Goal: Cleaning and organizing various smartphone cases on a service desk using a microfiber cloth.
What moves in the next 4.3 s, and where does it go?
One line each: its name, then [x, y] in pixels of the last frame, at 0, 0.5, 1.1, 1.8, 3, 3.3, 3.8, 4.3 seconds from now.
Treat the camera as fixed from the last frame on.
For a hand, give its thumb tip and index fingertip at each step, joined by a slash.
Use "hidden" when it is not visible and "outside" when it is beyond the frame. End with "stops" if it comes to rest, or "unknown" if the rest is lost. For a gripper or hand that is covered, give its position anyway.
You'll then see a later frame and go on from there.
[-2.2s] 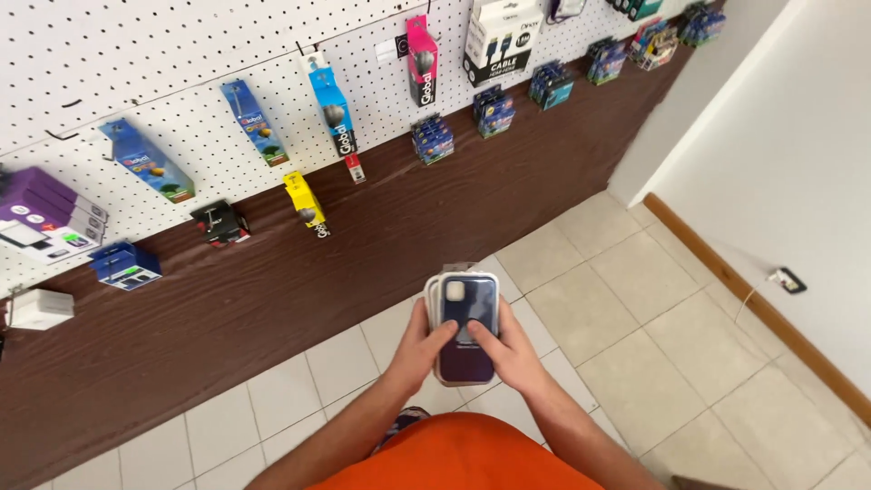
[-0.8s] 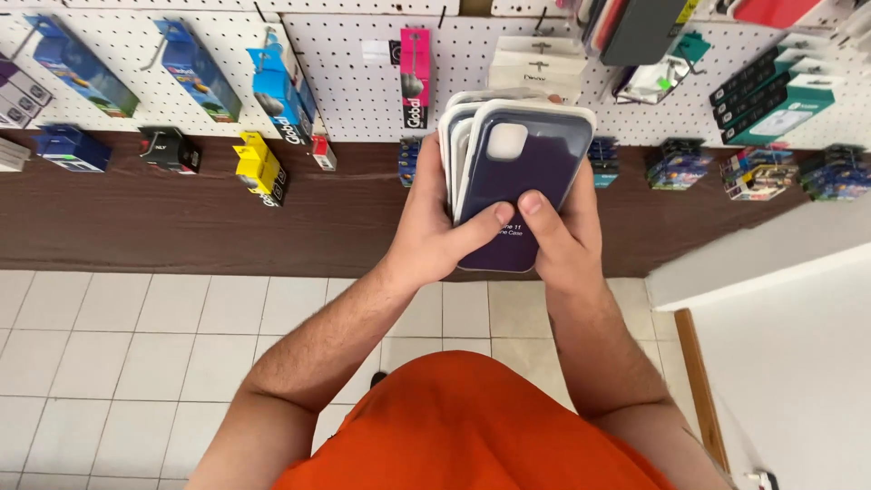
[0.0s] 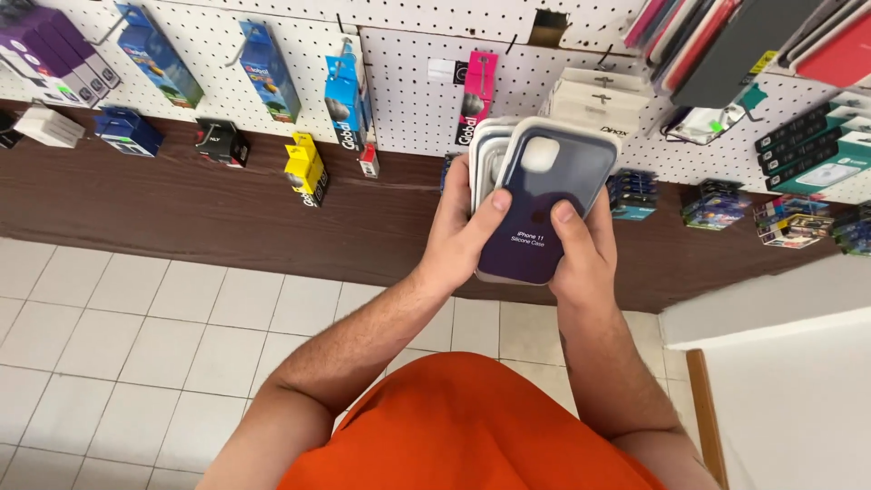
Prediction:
navy purple iPhone 11 case: [544, 204] [540, 196] [522, 202] [638, 89] hidden hidden outside outside
case stack with gray iPhone 11 case in front: [490, 184] [479, 184] [466, 183] [462, 193] outside outside outside outside
left hand: [500, 194]/[497, 162] [508, 195]/[478, 148] [494, 196]/[467, 152] [445, 170]/[437, 139] outside outside outside outside
right hand: [558, 209]/[570, 157] [542, 197]/[616, 129] [529, 200]/[588, 123] [655, 89]/outside unknown

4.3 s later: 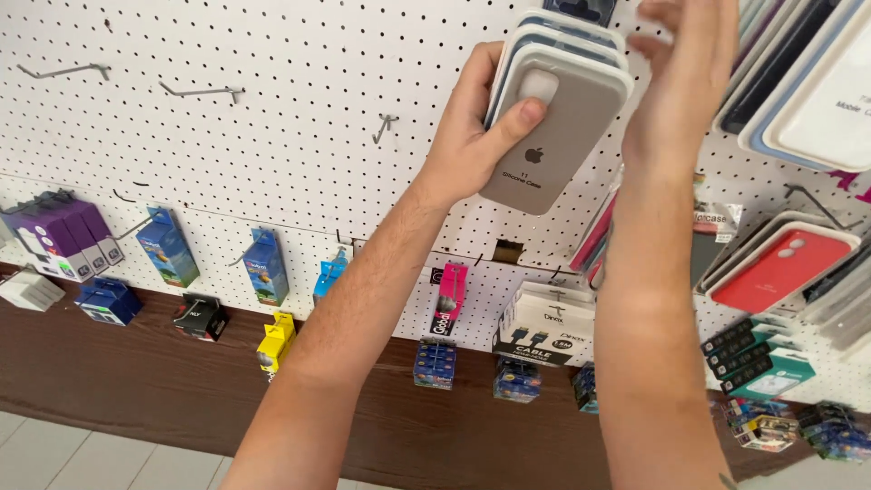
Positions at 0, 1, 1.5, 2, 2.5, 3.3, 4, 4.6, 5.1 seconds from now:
case stack with gray iPhone 11 case in front: [547, 131] [592, 103] [616, 54] [600, 62] [553, 74] [529, 87] [584, 62] [564, 34] [518, 47]
red phone case: hidden hidden hidden hidden hidden hidden [659, 61] [618, 43] [589, 31]
left hand: [533, 104]/[529, 64] [571, 82]/[566, 29] [598, 8]/outside [586, 16]/outside [536, 34]/[532, 15] [507, 44]/[511, 21] [558, 16]/outside outside outside

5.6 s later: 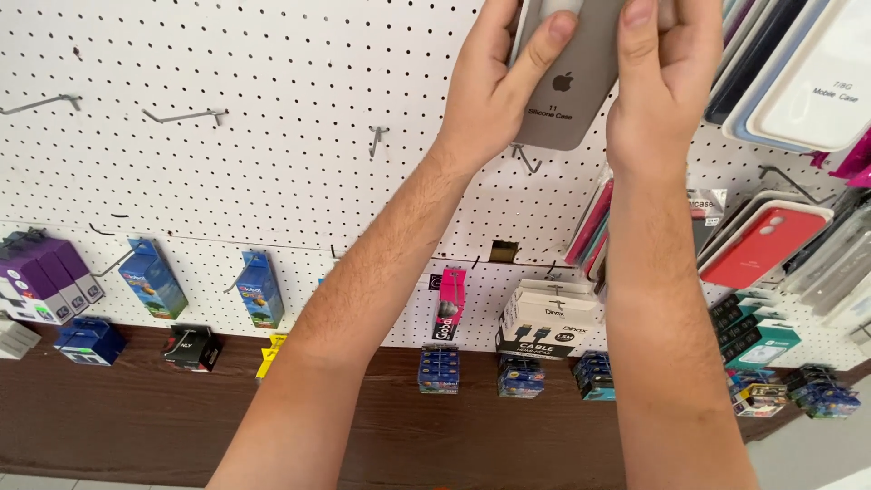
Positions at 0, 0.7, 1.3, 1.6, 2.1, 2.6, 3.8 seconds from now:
case stack with gray iPhone 11 case in front: [566, 65] [603, 78] [577, 62] [587, 46] [568, 46] [501, 52] [618, 46]
red phone case: [580, 1] outside outside hidden hidden hidden hidden
dark slate blue phone case: hidden hidden outside outside [652, 2] [556, 16] hidden
left hand: [562, 20]/outside [614, 38]/[610, 11] [586, 15]/outside outside outside outside outside
right hand: [640, 3]/outside [685, 23]/outside [640, 7]/outside outside outside outside outside

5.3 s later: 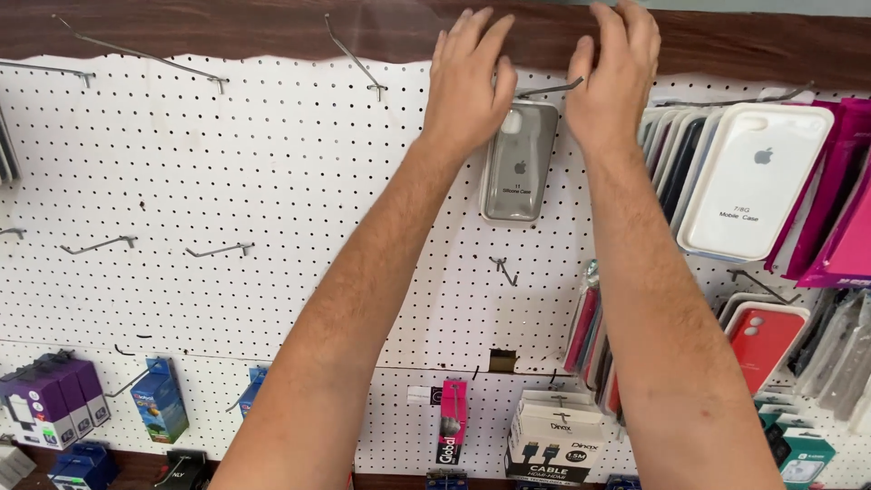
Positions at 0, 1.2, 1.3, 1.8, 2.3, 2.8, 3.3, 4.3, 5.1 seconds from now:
left hand: [501, 65]/[510, 21] [532, 142]/[511, 78] [519, 160]/[497, 95] outside/[438, 489] outside outside unknown
right hand: [589, 43]/[592, 8] [598, 126]/[597, 91] [615, 146]/[607, 114] outside outside outside outside unknown

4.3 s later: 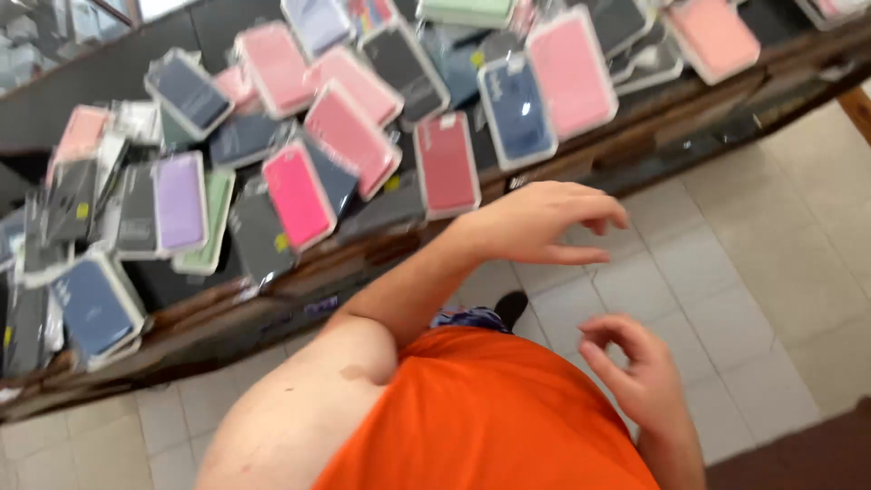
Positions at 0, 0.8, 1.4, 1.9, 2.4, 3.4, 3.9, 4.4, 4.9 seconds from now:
left hand: [608, 261]/[621, 232] outside outside outside [840, 2]/outside [820, 13]/outside [822, 11]/outside outside outside
right hand: [589, 344]/[586, 333] outside outside outside outside outside outside outside outside

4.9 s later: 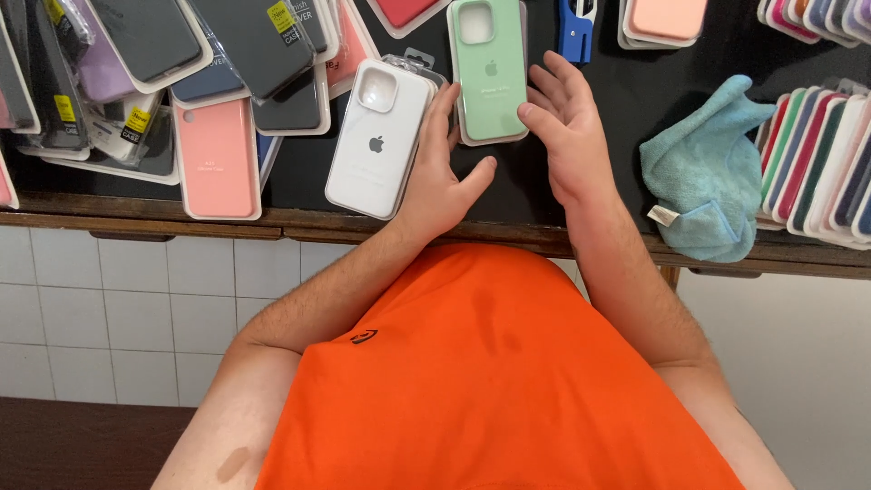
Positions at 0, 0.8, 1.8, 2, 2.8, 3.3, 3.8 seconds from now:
case stack with mint green case on top: [489, 71] [519, 141] [535, 139] [536, 142] [537, 149] stops
left hand: [489, 159]/[456, 88] [498, 177]/[485, 111] [499, 157]/[494, 116] [500, 157]/[492, 117] [501, 155]/[484, 111] [496, 153]/[482, 117] [493, 149]/[477, 108]
right hand: [526, 107]/[549, 56] [534, 163]/[561, 108] [559, 156]/[574, 108] [555, 158]/[572, 107] [563, 154]/[584, 108] [572, 152]/[588, 114] [572, 152]/[591, 113]

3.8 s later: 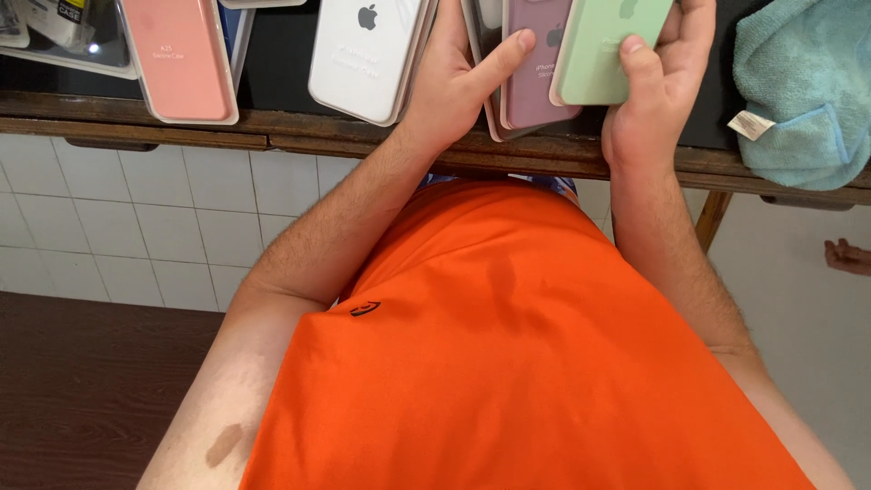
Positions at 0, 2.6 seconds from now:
case stack with mint green case on top: [593, 33] [585, 60]
left hand: [524, 35]/outside [543, 57]/[518, 2]
right hand: [633, 39]/outside [613, 51]/[648, 2]

